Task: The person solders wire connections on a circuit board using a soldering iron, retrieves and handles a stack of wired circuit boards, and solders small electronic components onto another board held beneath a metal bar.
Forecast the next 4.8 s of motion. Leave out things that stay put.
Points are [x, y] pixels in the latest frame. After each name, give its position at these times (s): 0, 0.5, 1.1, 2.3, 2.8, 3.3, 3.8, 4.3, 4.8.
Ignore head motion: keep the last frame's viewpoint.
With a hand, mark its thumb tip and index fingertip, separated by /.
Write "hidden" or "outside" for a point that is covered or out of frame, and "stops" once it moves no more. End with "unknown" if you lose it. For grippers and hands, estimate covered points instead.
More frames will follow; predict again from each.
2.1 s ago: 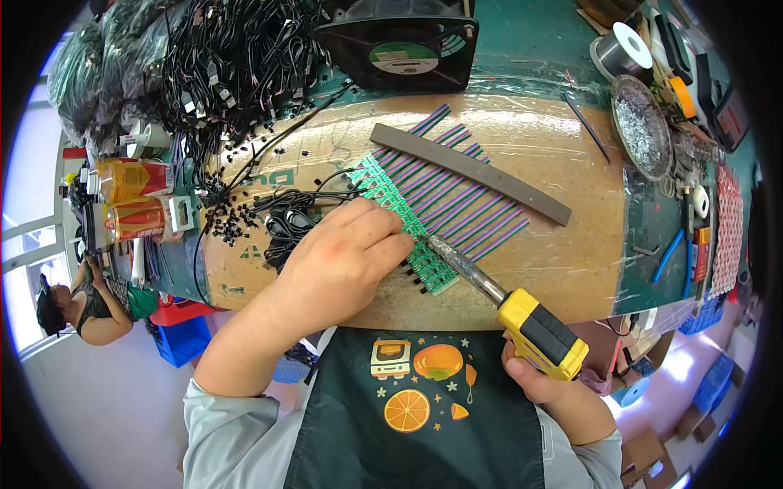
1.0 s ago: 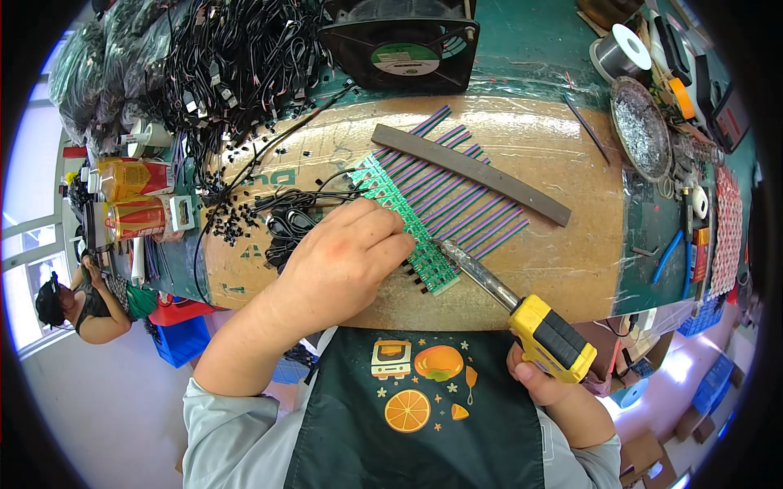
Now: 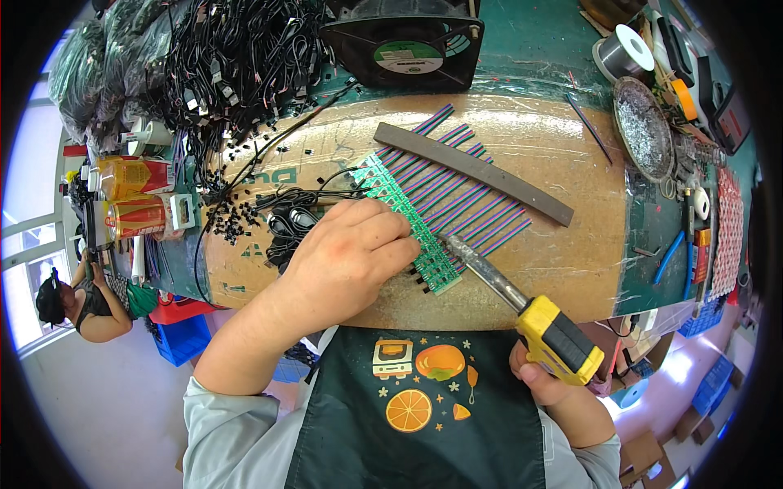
yellow and black soldering gun: [546, 330] [568, 293] [569, 284] [569, 283] [568, 284] [549, 316] [541, 329] [498, 277] [500, 292]
black USB cable: hidden hidden hidden [180, 43] [377, 242] [302, 270] [304, 279] [342, 293] [342, 296]
left hand: [384, 261]/[410, 248] [388, 259]/[410, 245] [278, 103]/[260, 105] [147, 47]/[155, 35] [350, 244]/[363, 224] [398, 261]/[405, 248] [405, 259]/[414, 248] [424, 359]/[449, 334] [428, 367]/[451, 340]
right hand: [512, 367]/[518, 363] [530, 350]/[534, 293] [535, 341]/[534, 285] [532, 340]/[535, 286] [529, 342]/[532, 285] [512, 363]/[516, 355] [506, 373]/[514, 365] [466, 346]/[469, 318] [477, 345]/[477, 315]

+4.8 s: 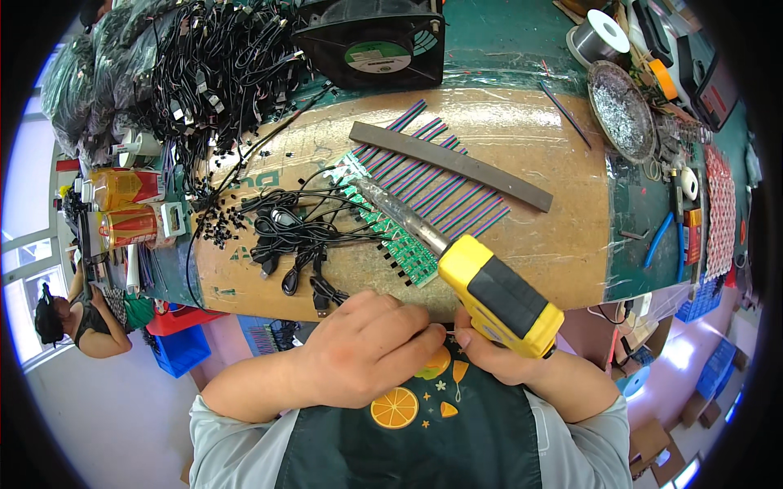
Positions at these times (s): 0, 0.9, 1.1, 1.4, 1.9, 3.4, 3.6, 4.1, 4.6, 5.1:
yellow and black soldering gun: [483, 281] [530, 320] [528, 326] [523, 322] [522, 321] [527, 326] [544, 324] [563, 284] [566, 276] [563, 276]
black USB cable: [325, 291] [286, 270] [286, 271] [286, 271] [285, 272] [287, 273] [286, 272] [312, 270] stops
left hand: [414, 358]/[435, 330] [380, 266]/[399, 249] [381, 264]/[398, 248] [383, 262]/[397, 249] [383, 259]/[395, 249] [385, 266]/[398, 254] [387, 265]/[399, 252] [338, 204]/[336, 197] [213, 103]/[211, 92] [163, 189]/[163, 163]
right hand: [464, 335]/[461, 305] [497, 365]/[508, 359] [495, 364]/[502, 357] [499, 361]/[496, 334] [497, 363]/[497, 339] [499, 365]/[507, 360] [510, 363]/[517, 361] [525, 339]/[527, 282] [528, 333]/[529, 274] [524, 333]/[527, 276]

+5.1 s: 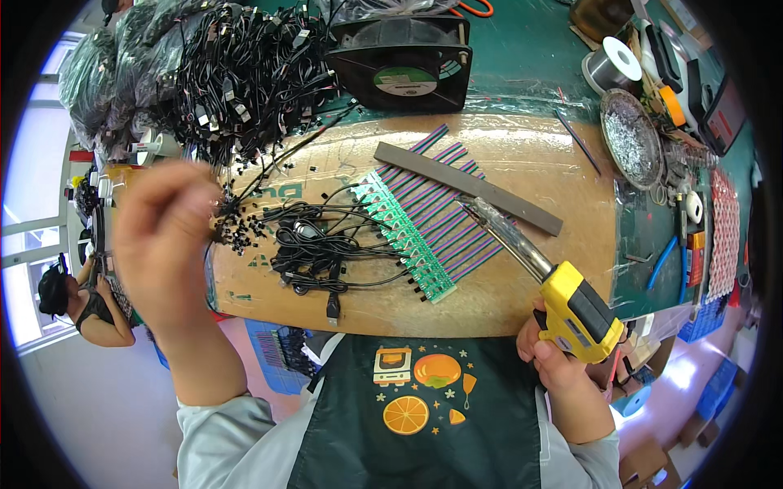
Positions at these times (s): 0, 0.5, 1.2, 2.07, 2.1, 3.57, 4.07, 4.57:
yellow and black soldering gun: [569, 297] [570, 300] [551, 326] [536, 343] [535, 343] [542, 342] [541, 333] [546, 333]
left hand: [194, 196]/[194, 171] [413, 284]/[415, 273] [398, 284]/[411, 273] [400, 285]/[419, 275] stops
right hand: [530, 350]/[534, 295] [528, 352]/[533, 298] [515, 369]/[524, 365] [511, 379]/[518, 375] [512, 380]/[518, 375] [515, 379]/[521, 376] [515, 380]/[517, 343] [519, 382]/[518, 340]

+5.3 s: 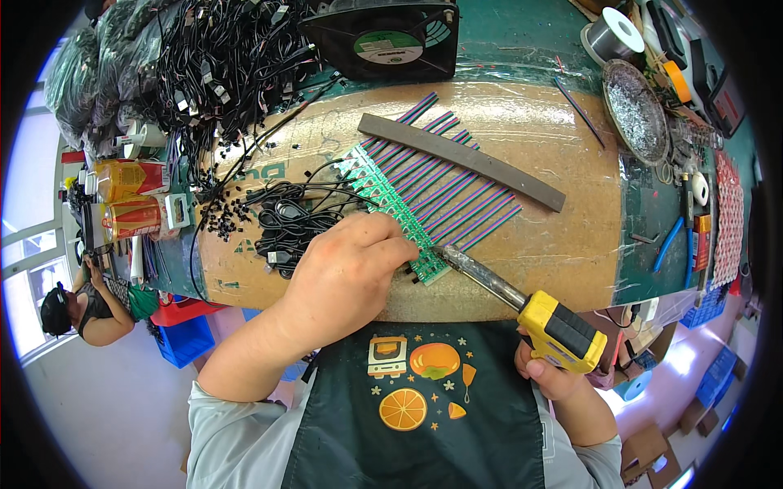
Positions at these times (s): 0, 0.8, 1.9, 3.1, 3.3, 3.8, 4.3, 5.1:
yellow and black soldering gun: [546, 320] [546, 324] [543, 326] [534, 324] [534, 323] [540, 326] [537, 326] [696, 254]
left hand: [387, 261]/[409, 252] [389, 263]/[412, 249] [395, 276]/[415, 260] [408, 256]/[409, 255] stops
right hand: [521, 369]/[521, 325] [517, 369]/[522, 348] [515, 372]/[519, 332] [514, 364]/[518, 357] [514, 363]/[517, 349] [517, 366]/[520, 357] [516, 367]/[519, 358] [660, 282]/[671, 241]

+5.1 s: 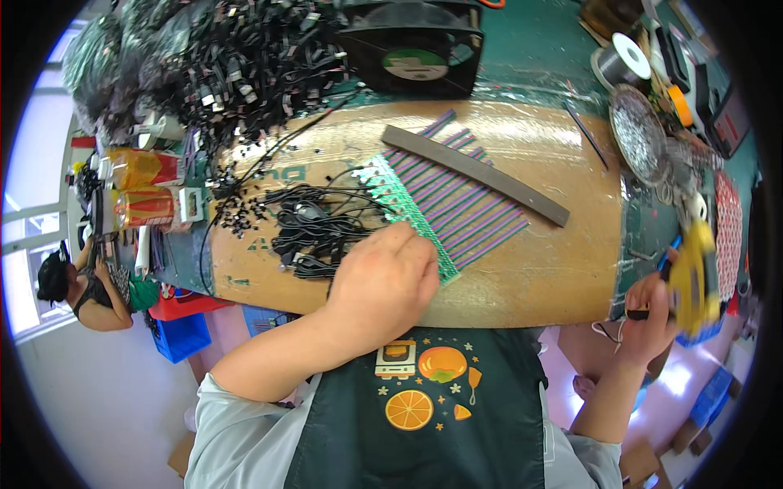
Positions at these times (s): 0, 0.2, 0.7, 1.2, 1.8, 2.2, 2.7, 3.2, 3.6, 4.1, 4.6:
yellow and black soldering gun: [691, 269] [670, 264] [631, 260] [636, 276] [516, 285] [481, 305] [557, 309] [548, 318] [542, 335] stops
small black electronic component: hidden hidden hidden hidden [459, 328] [447, 300] [431, 265] hidden hidden hidden hidden
left hand: [425, 263]/[426, 261] [429, 265]/[429, 258] [262, 158]/[257, 151] [216, 175]/[218, 161] [442, 333]/[453, 323] [430, 349]/[452, 334] [416, 282]/[427, 269] stops
right hand: [656, 295]/[668, 256] [636, 292]/[636, 252] [594, 300]/[596, 253] [589, 311]/[599, 258] [475, 336]/[480, 295] [469, 358]/[482, 297] [512, 351]/[518, 344] [509, 360]/[515, 345] [510, 372]/[516, 361] [513, 377]/[520, 364] [515, 372]/[523, 368]

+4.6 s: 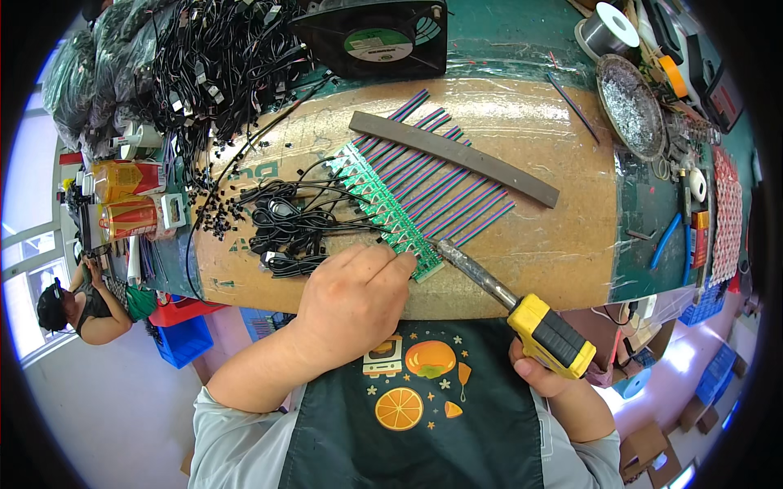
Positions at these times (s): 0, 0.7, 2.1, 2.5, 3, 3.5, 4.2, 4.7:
yellow and black soldering gun: [538, 325] [539, 324] [545, 334] [545, 338] [537, 338] [536, 337] [532, 336] [561, 332]
right hand: [509, 363]/[518, 358] [511, 363]/[520, 358] [514, 373]/[526, 371] [515, 382]/[528, 374] [513, 375]/[520, 358] [514, 375]/[514, 349] [512, 373]/[514, 346] [525, 369]/[534, 364]

